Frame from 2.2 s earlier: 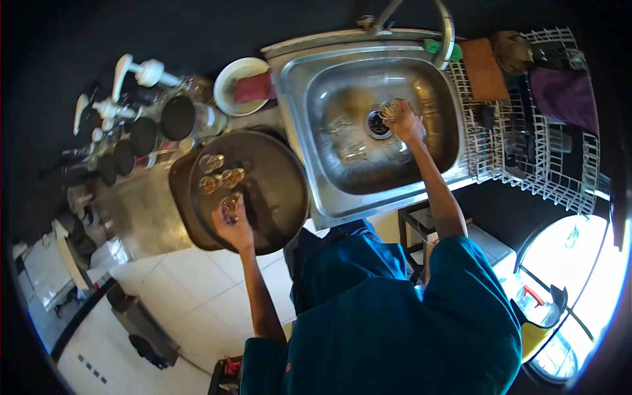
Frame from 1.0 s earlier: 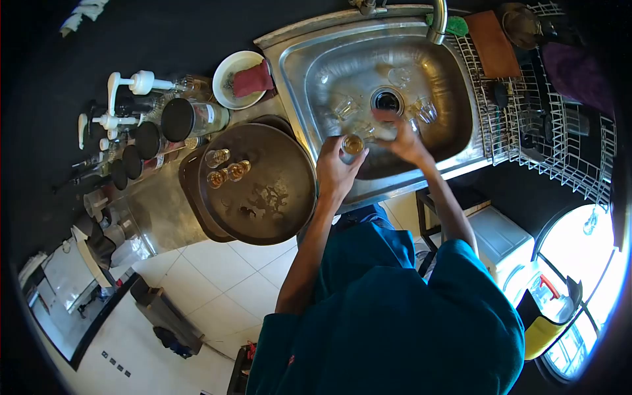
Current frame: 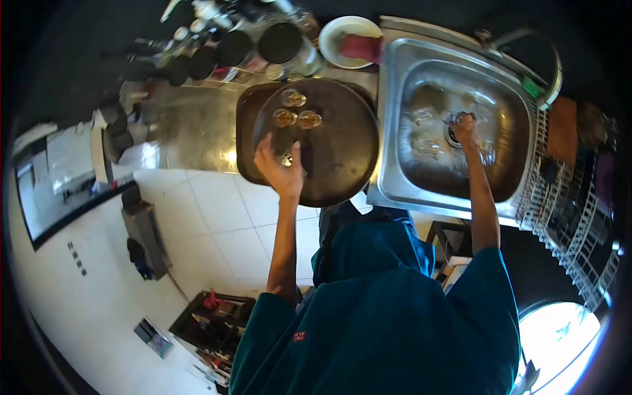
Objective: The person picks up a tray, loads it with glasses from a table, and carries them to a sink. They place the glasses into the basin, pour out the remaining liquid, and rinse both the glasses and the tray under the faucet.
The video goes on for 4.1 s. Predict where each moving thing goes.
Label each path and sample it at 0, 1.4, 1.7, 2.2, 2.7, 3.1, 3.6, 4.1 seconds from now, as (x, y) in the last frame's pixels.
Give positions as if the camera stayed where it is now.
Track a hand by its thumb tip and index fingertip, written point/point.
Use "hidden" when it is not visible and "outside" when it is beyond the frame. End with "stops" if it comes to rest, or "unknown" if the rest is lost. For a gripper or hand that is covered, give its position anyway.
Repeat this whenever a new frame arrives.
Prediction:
small clear shot glass: (455, 118) (444, 111) stops
small clear shot glass: (309, 119) (443, 153) (468, 143) (453, 130) (449, 132) stops
small clear shot glass: (284, 118) (284, 118) (284, 118) (283, 120) (302, 129) (403, 159) (488, 145) (487, 139)
left hand: (298, 144)/(270, 135) (358, 143)/(331, 117) (289, 133)/(251, 121) (296, 121)/(275, 113) (314, 130)/(296, 125) (409, 168)/(401, 150) (308, 117)/(266, 109) (308, 101)/(289, 95)
right hand: (446, 123)/(455, 117) (430, 156)/(440, 152) (462, 149)/(471, 147) (442, 137)/(454, 132) (437, 139)/(449, 130) (395, 169)/(406, 147) (480, 144)/(489, 139) (480, 138)/(492, 137)

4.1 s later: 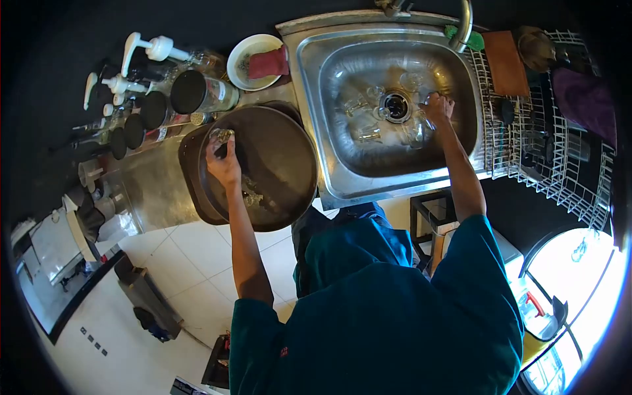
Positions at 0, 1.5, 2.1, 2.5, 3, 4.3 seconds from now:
round dark brown serving tray: (258, 168) (258, 168) (257, 182) (211, 266) (173, 327) (170, 369)
small clear shot glass: (221, 139) (398, 76) hidden hidden hidden hidden
left hand: (234, 135)/(216, 134) (250, 235)/(250, 233) (257, 232)/(259, 229) (212, 308)/(211, 297) (192, 355)/(189, 346) (182, 379)/(180, 375)
right hand: (420, 105)/(433, 100) (390, 79)/(399, 73) (339, 114)/(350, 99) (214, 245)/(215, 228) (156, 323)/(155, 313) (156, 362)/(157, 360)

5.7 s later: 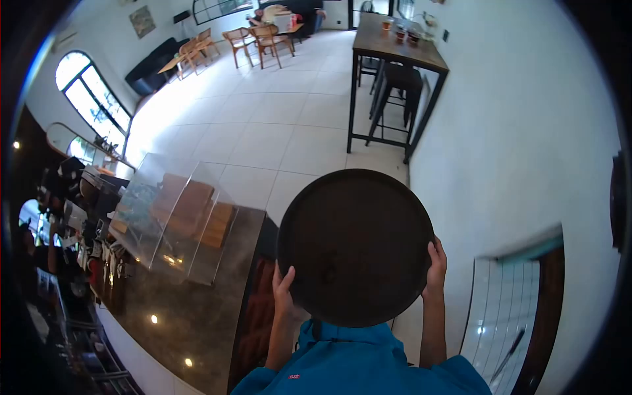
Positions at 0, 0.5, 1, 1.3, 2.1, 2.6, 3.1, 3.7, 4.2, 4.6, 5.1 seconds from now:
round dark brown serving tray: (355, 248) (367, 98) (380, 60) stops
flared glass of dark tea: hidden (401, 28) (401, 28) (401, 28) (401, 28) (401, 28) (401, 28) (401, 28) (402, 24) (388, 16) (376, 39)
flared glass of near-black drink: hidden (416, 39) (416, 39) (416, 39) (416, 39) (416, 39) (416, 39) (420, 43) (406, 20) (387, 31) (385, 49)
left hand: (291, 267)/(287, 251) (320, 79)/(319, 78) (350, 40)/(350, 40) (358, 35)/(360, 35) (389, 30)/(387, 20) (380, 27)/(388, 19) (380, 39)/(394, 34) (396, 26)/(406, 19) (398, 26)/(409, 21) (384, 17)/(396, 10) (370, 35)/(386, 30)
right hand: (430, 240)/(423, 232) (419, 94)/(414, 93) (409, 58)/(413, 62) (406, 56)/(413, 63) (398, 34)/(414, 34) (390, 32)/(406, 30) (394, 33)/(408, 32) (416, 42)/(430, 39) (399, 16)/(414, 16) (382, 26)/(396, 21) (377, 40)/(392, 39)

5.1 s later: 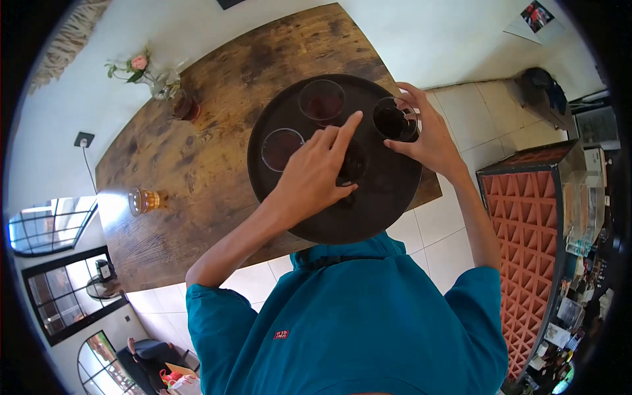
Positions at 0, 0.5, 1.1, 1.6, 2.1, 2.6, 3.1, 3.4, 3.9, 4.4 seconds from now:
round dark brown serving tray: (335, 159) (335, 159) (335, 159) (335, 159) (335, 159) (335, 159) (335, 159) (335, 159) (341, 164) (404, 170)
flared glass of reddish tea: (283, 150) (283, 150) (283, 150) (283, 150) (283, 150) (283, 150) (283, 150) (283, 150) (283, 150) (382, 159)
flared glass of red-brown tea: (322, 102) (322, 102) (322, 102) (322, 102) (322, 102) (322, 102) (322, 102) (322, 102) (322, 102) (420, 114)
flared glass of dark tea: (346, 163) (349, 165) (349, 165) (349, 165) (349, 165) (349, 165) (349, 165) (349, 165) (349, 165) (435, 179)
flared glass of near-black drink: (395, 118) (398, 121) (398, 121) (398, 121) (398, 121) (398, 121) (398, 121) (398, 121) (398, 121) (470, 141)
flared glass of light amber tea: (145, 201) (145, 201) (145, 201) (140, 180) (238, 95) (280, 93) (282, 99) (287, 101) (287, 101) (373, 101)
flared glass of dark red tea: (184, 106) (184, 106) (180, 101) (177, 98) (348, 101) (408, 176) (397, 170) (401, 174) (401, 174) (467, 186)
left hand: (353, 184)/(359, 115) (296, 242)/(246, 166) (148, 190)/(120, 191) (154, 175)/(118, 163) (258, 112)/(225, 56) (295, 114)/(282, 56) (276, 123)/(267, 74) (269, 123)/(260, 111) (275, 119)/(267, 116) (345, 116)/(333, 112)
right hand: (388, 143)/(398, 86) (349, 86)/(361, 28) (175, 122)/(160, 97) (177, 120)/(165, 79) (326, 138)/(329, 33) (391, 199)/(427, 147) (379, 192)/(413, 147) (423, 201)/(454, 189) (401, 219)/(418, 202) (460, 220)/(473, 205)

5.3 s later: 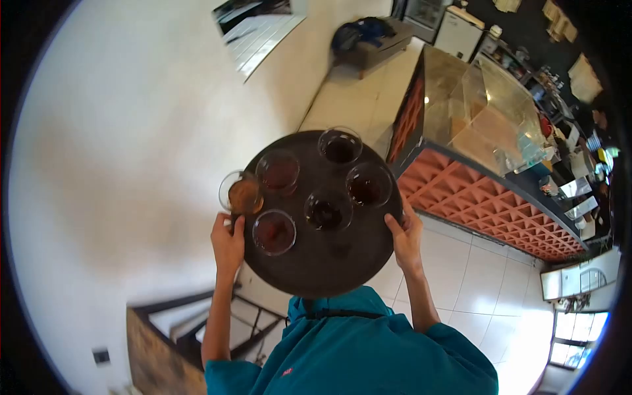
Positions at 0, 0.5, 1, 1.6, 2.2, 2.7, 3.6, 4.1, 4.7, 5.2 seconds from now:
round dark brown serving tray: (318, 213) (346, 72) (377, 24) (415, 4) (461, 19) (496, 36) (541, 79) (553, 100) (556, 110) (556, 112)
flared glass of reddish tea: (274, 232) (323, 57) (363, 9) outside (454, 7) (491, 25) (538, 71) (551, 92) (556, 106) (555, 110)
flared glass of red-brown tea: (278, 172) (332, 27) outside outside (462, 4) (500, 24) (545, 70) (556, 90) (558, 100) (557, 103)
flared glass of dark tea: (328, 210) (361, 56) (387, 13) outside (466, 15) (501, 32) (545, 77) (557, 98) (561, 109) (560, 112)
flared glass of near-black drink: (340, 147) (369, 27) outside outside (475, 12) (510, 33) (551, 78) (561, 98) (562, 106) (560, 107)
flared glass of light amber tea: (242, 194) (303, 37) outside outside outside (494, 19) (540, 64) (553, 85) (556, 97) (556, 101)
flared glass of dark red tea: (368, 186) (388, 54) (404, 14) (436, 2) (476, 21) (509, 39) (550, 83) (561, 104) (564, 112) (562, 114)
left hand: (240, 216)/(235, 221) (294, 58)/(289, 60) (344, 10)/(341, 10) outside (446, 4)/(443, 3) (487, 21)/(485, 21) (535, 65)/(534, 64) (548, 86)/(547, 85) (554, 98)/(553, 97) (554, 102)/(554, 102)
right hand: (389, 213)/(397, 187) (397, 75)/(402, 67) (410, 25)/(414, 23) (437, 8)/(442, 10) (476, 24)/(480, 27) (507, 40)/(511, 44) (550, 85)/(552, 88) (562, 107)/(563, 109) (565, 117)/(565, 118) (563, 118)/(563, 118)

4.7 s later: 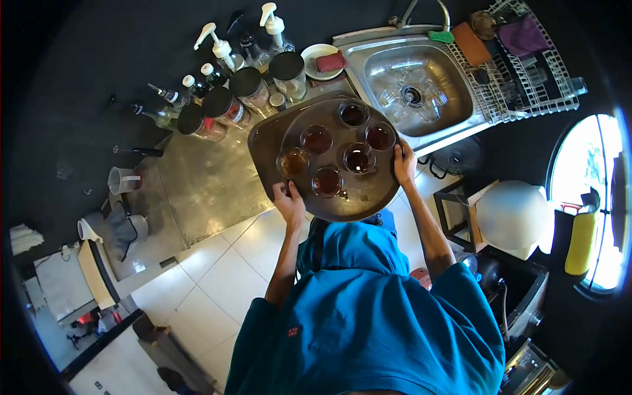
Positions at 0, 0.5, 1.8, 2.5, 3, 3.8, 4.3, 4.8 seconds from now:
round dark brown serving tray: (342, 159) (347, 142) (343, 143) (351, 134) stops
flared glass of reddish tea: (327, 182) (338, 166) (333, 172) (341, 162) (356, 153) (425, 116) (423, 116) (427, 106)
flared glass of red-brown tea: (316, 139) (322, 125) stops
flared glass of dark tea: (358, 159) (362, 134) (362, 131) (362, 131) (362, 131) (362, 131) (362, 131) (371, 123)
flared glass of near-black drink: (353, 115) (346, 97) stops
flared glass of light amber tea: (292, 162) (309, 146) (314, 145) stops
flared glass of dark red tea: (379, 136) (374, 111) (432, 83) (411, 96) hidden hidden hidden hidden
left hand: (291, 181)/(286, 184) (310, 165)/(307, 168) (322, 184)/(308, 178) (354, 162)/(328, 159) (373, 153)/(341, 150) (390, 129)/(368, 105) (381, 133)/(358, 106) (388, 124)/(369, 92)
right hand: (395, 145)/(398, 137) (390, 115)/(389, 108) (425, 90)/(433, 77) (408, 102)/(417, 96) (410, 108)/(411, 89) (425, 123)/(425, 109) (414, 126)/(422, 110) (417, 118)/(421, 101)

